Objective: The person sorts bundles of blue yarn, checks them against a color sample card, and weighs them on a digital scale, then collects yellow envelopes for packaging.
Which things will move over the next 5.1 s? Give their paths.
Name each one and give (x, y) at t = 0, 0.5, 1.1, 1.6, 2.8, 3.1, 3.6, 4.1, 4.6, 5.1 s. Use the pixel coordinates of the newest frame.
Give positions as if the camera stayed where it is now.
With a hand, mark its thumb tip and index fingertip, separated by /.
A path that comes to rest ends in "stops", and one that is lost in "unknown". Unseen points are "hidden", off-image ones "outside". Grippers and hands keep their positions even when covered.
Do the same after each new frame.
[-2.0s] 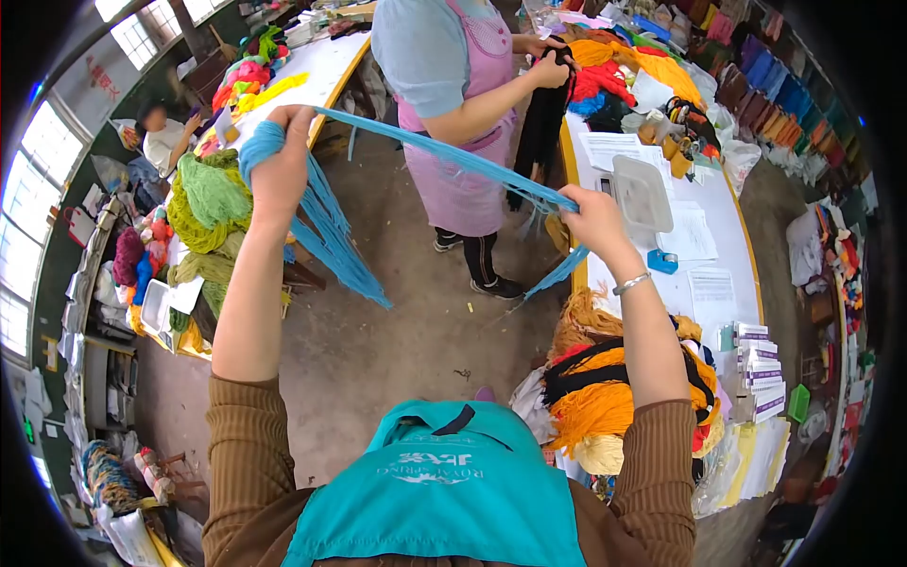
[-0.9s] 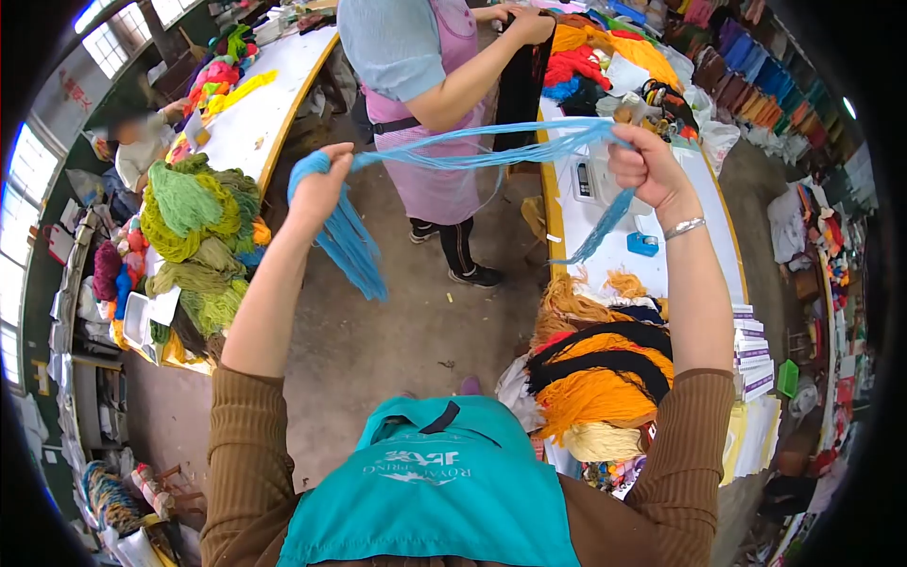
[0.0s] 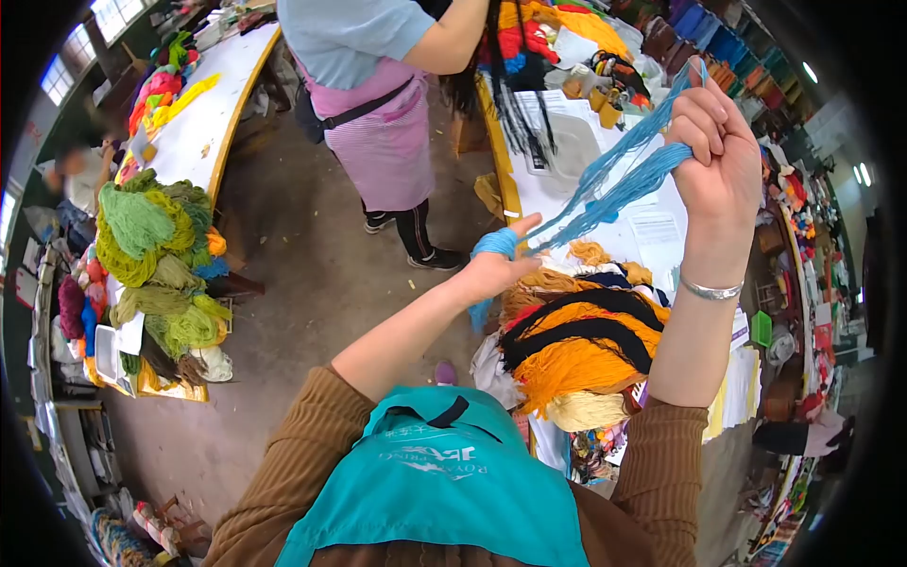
bundle of blue yarn: (496, 245) (458, 282) (456, 218) (503, 220) (272, 173) (206, 212) (137, 253) (150, 289) (362, 329) (635, 431)
left hand: (538, 267)/(539, 223) (491, 289)/(499, 301) (500, 218)/(498, 227) (531, 229)/(525, 237) (172, 103)/(180, 98) (89, 155)/(88, 161) (69, 201)/(70, 202) (114, 178)/(123, 175) (372, 286)/(375, 291) (635, 429)/(644, 405)
right hand: (714, 85)/(698, 66) (729, 155)/(726, 145) (650, 247)/(645, 249) (540, 236)/(533, 232) (599, 220)/(599, 231) (610, 229)/(610, 237) (633, 245)/(630, 240) (720, 360)/(721, 349) (826, 453)/(833, 443) (811, 478)/(817, 467)

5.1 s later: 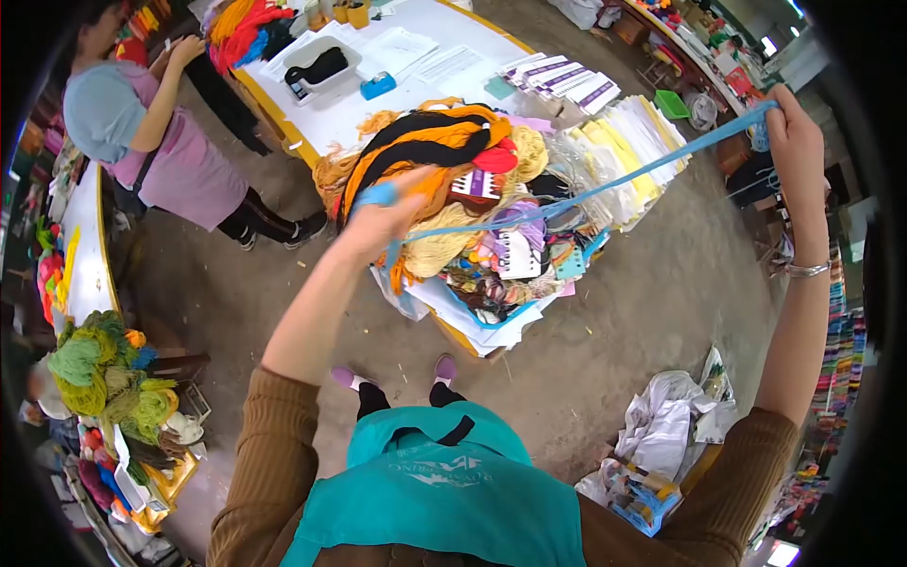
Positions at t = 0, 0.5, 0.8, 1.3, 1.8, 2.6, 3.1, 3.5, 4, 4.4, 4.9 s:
bundle of blue yarn: (377, 198) (452, 222) (421, 267) (434, 358) (546, 382) (580, 314) (613, 301) (632, 282) (661, 266) (685, 263) (662, 299)
left hand: (423, 207)/(428, 181) (471, 230)/(468, 248) (406, 215)/(411, 236) (372, 309)/(395, 337) (442, 315)/(456, 340) (528, 276)/(539, 297) (631, 300)/(627, 314) (633, 284)/(632, 285) (671, 261)/(671, 261) (691, 263)/(690, 265) (701, 285)/(700, 294)
right hand: (775, 105)/(770, 90) (728, 264)/(727, 263) (633, 354)/(624, 346) (607, 380)/(600, 372) (650, 375)/(645, 374) (674, 242)/(672, 249) (645, 247)/(645, 247) (668, 253)/(666, 248) (683, 262)/(683, 257) (702, 264)/(701, 248) (670, 270)/(666, 265)

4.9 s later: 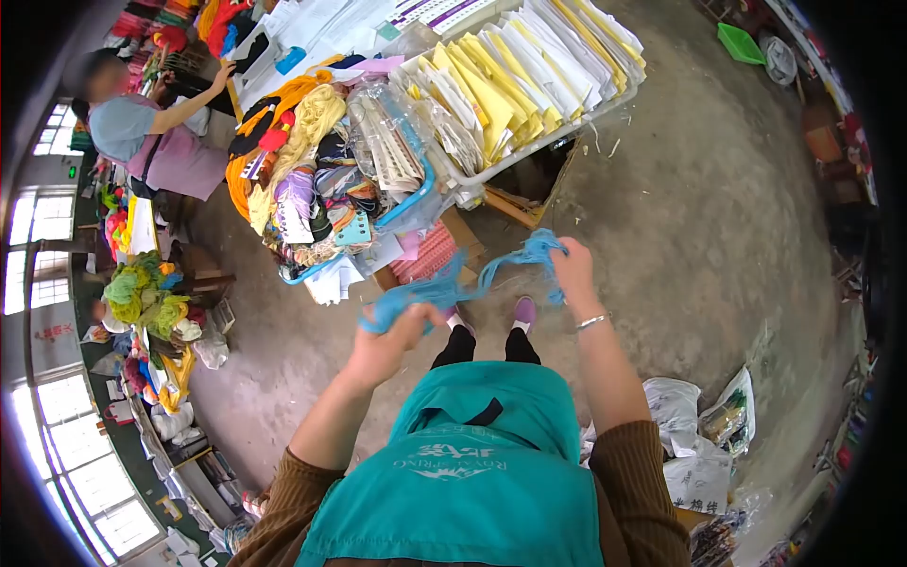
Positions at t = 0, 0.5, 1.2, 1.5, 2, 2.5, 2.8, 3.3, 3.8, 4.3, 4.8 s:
bundle of blue yarn: (411, 301) (335, 331) (254, 327) (262, 330) (277, 301) (295, 275) (252, 299) (285, 315) (311, 338) (254, 349) (192, 294)
small tangled clump of blue yarn: hidden hidden (674, 271) (730, 235) (685, 71) (399, 116) (527, 167) (492, 166) (445, 166) outside (158, 211)
left hand: (413, 303)/(429, 318) (229, 337)/(259, 341) (157, 333)/(164, 330) (152, 345)/(152, 326) (319, 280)/(312, 233) (327, 251)/(350, 272) (261, 259)/(287, 275) (317, 283)/(320, 291) (294, 301)/(306, 317) (196, 318)/(202, 304) (199, 265)/(215, 252)
right hand: (557, 253)/(555, 243) (588, 282)/(584, 272) (693, 265)/(693, 260) (752, 225)/(753, 222) (690, 64)/(663, 44) (409, 126)/(403, 110) (538, 156)/(534, 149) (351, 289)/(328, 252) (396, 128)/(402, 148) outside/(327, 3) (146, 206)/(167, 215)

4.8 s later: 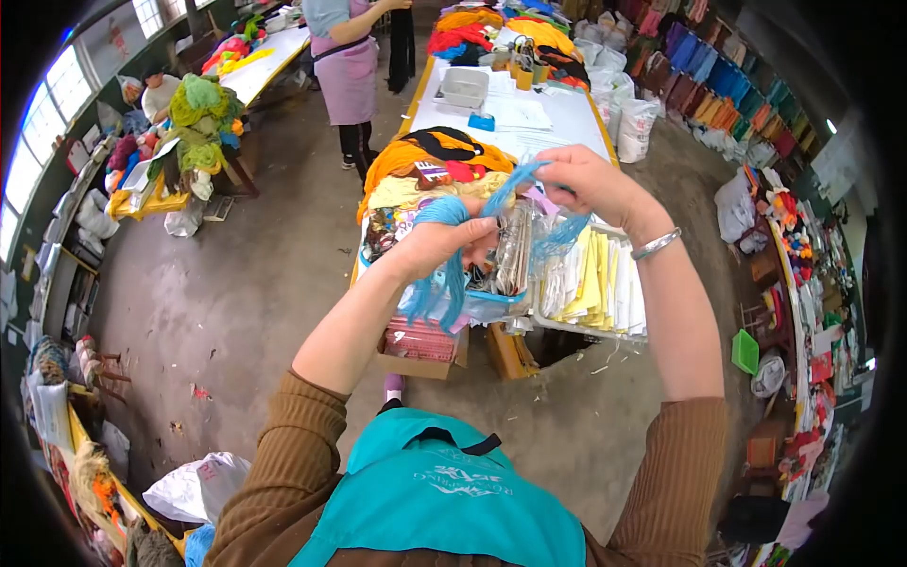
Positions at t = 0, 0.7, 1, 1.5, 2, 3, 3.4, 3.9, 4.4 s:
bundle of blue yarn: (442, 220) (378, 278) (322, 319) (257, 337) (252, 381) (191, 360) (186, 308) (211, 302) (199, 246)
small tangled clump of blue yarn: (536, 184) (413, 261) (377, 285) (282, 296) (278, 356) (247, 343) (313, 254) (365, 274) (311, 334)
left hand: (490, 223)/(497, 228) (417, 279)/(425, 295) (318, 295)/(349, 297) (282, 320)/(294, 284) (273, 377)/(279, 370) (197, 354)/(211, 352) (145, 312)/(152, 312) (168, 292)/(172, 294) (175, 248)/(184, 257)
right hand: (541, 176)/(532, 191) (445, 291)/(435, 239) (396, 305)/(379, 275) (297, 318)/(291, 302) (285, 366)/(286, 361) (248, 340)/(246, 338) (320, 244)/(319, 246) (368, 263)/(364, 264) (306, 332)/(322, 344)

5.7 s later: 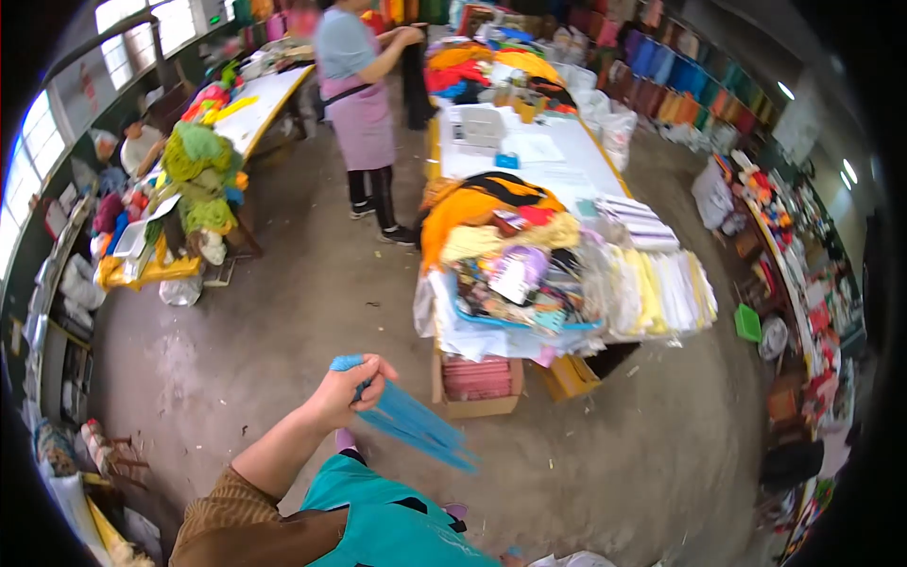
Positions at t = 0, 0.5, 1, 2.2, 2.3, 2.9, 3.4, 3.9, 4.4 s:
bundle of blue yarn: (397, 411) (238, 238) (231, 139) (318, 42) (326, 37) (363, 19) (381, 13) (396, 21) (403, 26)
small tangled clump of blue yarn: (512, 553) (393, 407) (337, 244) (364, 96) (368, 89) (393, 66) (403, 41) (421, 50) hidden
left hand: (374, 357)/(389, 375) (250, 206)/(262, 210) (238, 124)/(241, 125) (323, 40)/(324, 40) (330, 35)/(331, 35) (366, 18)/(367, 18) (384, 11)/(385, 11) (397, 13)/(396, 15) (402, 19)/(403, 20)
right hand: (505, 544)/(504, 547) (386, 416)/(385, 423) (331, 245)/(337, 254) (362, 96)/(363, 100) (366, 88)/(368, 92) (393, 66)/(394, 67) (405, 40)/(405, 40) (423, 49)/(423, 50) (424, 57)/(425, 58)

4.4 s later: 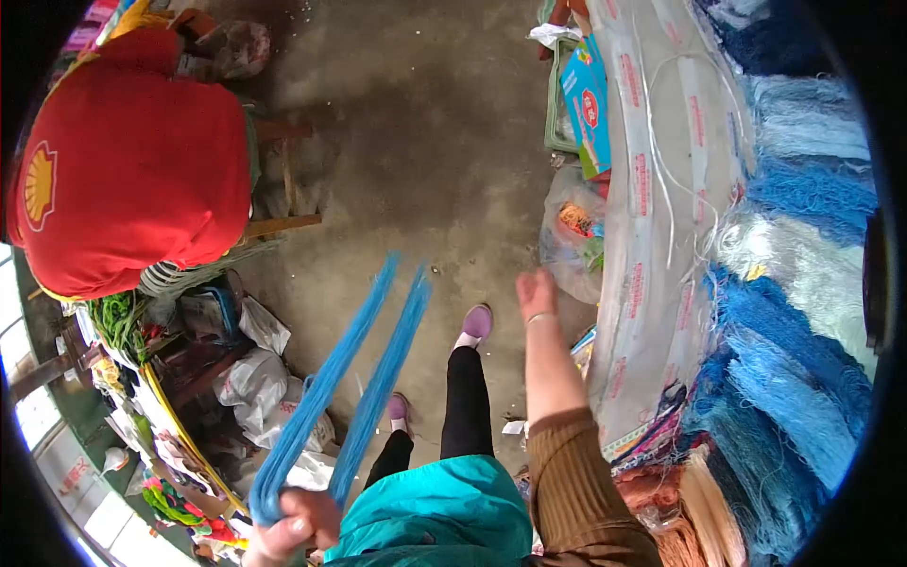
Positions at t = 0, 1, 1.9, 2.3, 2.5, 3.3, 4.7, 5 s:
bundle of blue yarn: (333, 404) outside hidden hidden hidden hidden hidden hidden

